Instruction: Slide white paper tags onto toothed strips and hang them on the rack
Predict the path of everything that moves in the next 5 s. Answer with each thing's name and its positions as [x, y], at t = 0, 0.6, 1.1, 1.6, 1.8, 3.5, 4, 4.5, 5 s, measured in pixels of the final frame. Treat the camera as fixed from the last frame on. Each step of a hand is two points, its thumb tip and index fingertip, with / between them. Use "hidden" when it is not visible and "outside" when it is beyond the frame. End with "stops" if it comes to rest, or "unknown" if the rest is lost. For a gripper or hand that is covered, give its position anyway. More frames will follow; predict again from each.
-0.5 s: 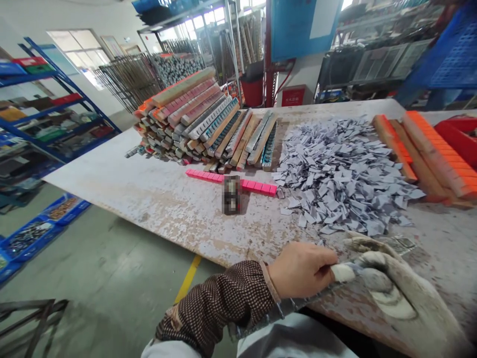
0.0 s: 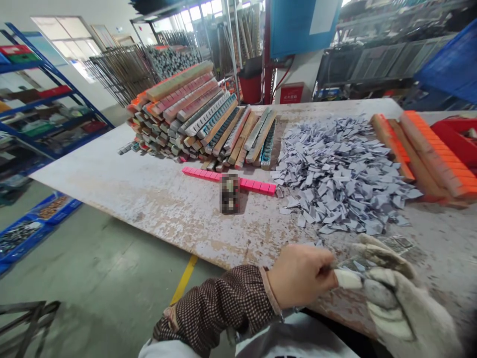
gray toothed strip: [350, 268] [344, 268] [342, 268] [304, 286] [300, 285] [334, 263] [337, 263] [336, 264] [336, 267]
white paper tag: hidden hidden [309, 241] [307, 241] [310, 243] [345, 274] [375, 255] hidden hidden
left hand: [337, 279]/[322, 281] [336, 291]/[325, 286] [326, 298]/[327, 277] [305, 251]/[303, 247] [304, 248]/[307, 243] [331, 275]/[307, 280] [334, 292]/[324, 276] [300, 290]/[316, 273] [299, 290]/[317, 276]

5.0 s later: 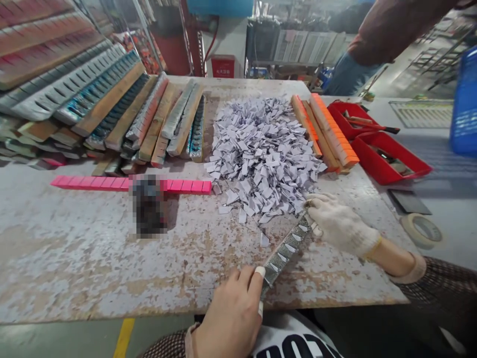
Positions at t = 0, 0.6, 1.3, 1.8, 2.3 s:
left hand: [247, 308]/[263, 278] [249, 302]/[263, 280] [251, 298]/[264, 279] [249, 301]/[265, 275] [250, 303]/[265, 279]

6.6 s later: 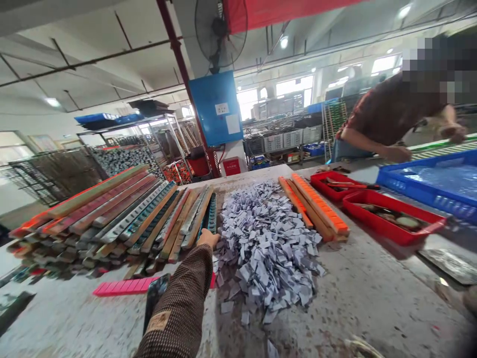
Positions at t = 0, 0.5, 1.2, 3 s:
teal toothed strip: [212, 214] [224, 224] outside outside
left hand: [219, 232]/[214, 231] [218, 266]/[210, 261] outside outside

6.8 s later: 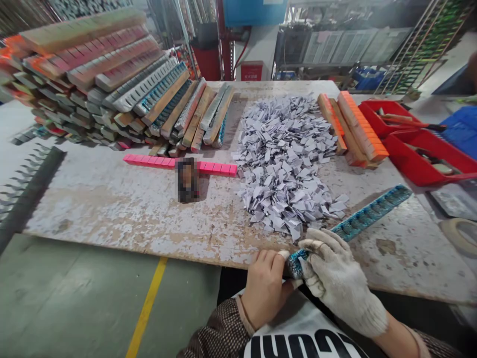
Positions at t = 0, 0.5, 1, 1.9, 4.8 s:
teal toothed strip: [350, 228] [354, 227] [357, 225] [362, 227] [364, 239]
white paper tag: hidden hidden hidden [303, 254] [308, 270]
left hand: [291, 278]/[287, 262] [290, 270]/[284, 256] [268, 238]/[271, 239] [299, 256]/[291, 250] [311, 284]/[292, 281]
right hand: [308, 261]/[303, 264] [309, 262]/[312, 265] [330, 249]/[331, 254] [314, 237]/[302, 227] unknown

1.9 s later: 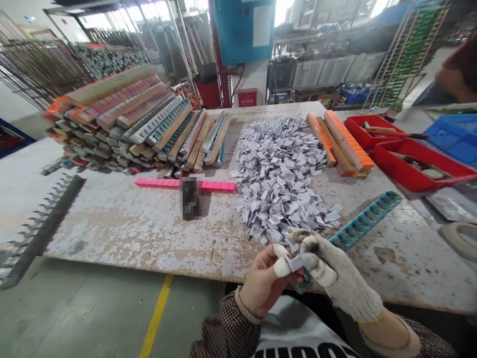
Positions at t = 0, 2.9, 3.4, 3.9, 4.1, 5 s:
teal toothed strip: [348, 235] [345, 245] [348, 241] [348, 237] [348, 235] [338, 233]
white paper tag: [297, 264] [301, 278] [307, 293] [314, 307] [318, 277] [310, 268]
left hand: [291, 265]/[286, 260] [302, 290]/[288, 291] [313, 315]/[300, 310] [322, 327]/[298, 321] [308, 298]/[298, 294] [300, 289]/[291, 280]

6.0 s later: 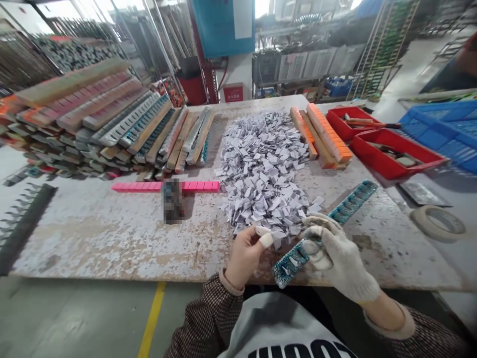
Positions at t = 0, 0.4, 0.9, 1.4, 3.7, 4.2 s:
teal toothed strip: [330, 225] [328, 228] [325, 227] [322, 231] [331, 225] [326, 228]
white paper tag: [267, 233] [288, 260] [313, 288] [316, 256] hidden hidden
white paper tag: hidden hidden hidden hidden [297, 279] [322, 303]
left hand: [273, 236]/[273, 240] [292, 266]/[278, 276] [316, 300]/[287, 306] [287, 264]/[279, 261] [305, 289]/[279, 294] [323, 319]/[299, 322]
right hand: [308, 240]/[304, 236] [296, 251]/[293, 259] [319, 274]/[307, 255] [322, 254]/[318, 259] [304, 252]/[292, 234] unknown

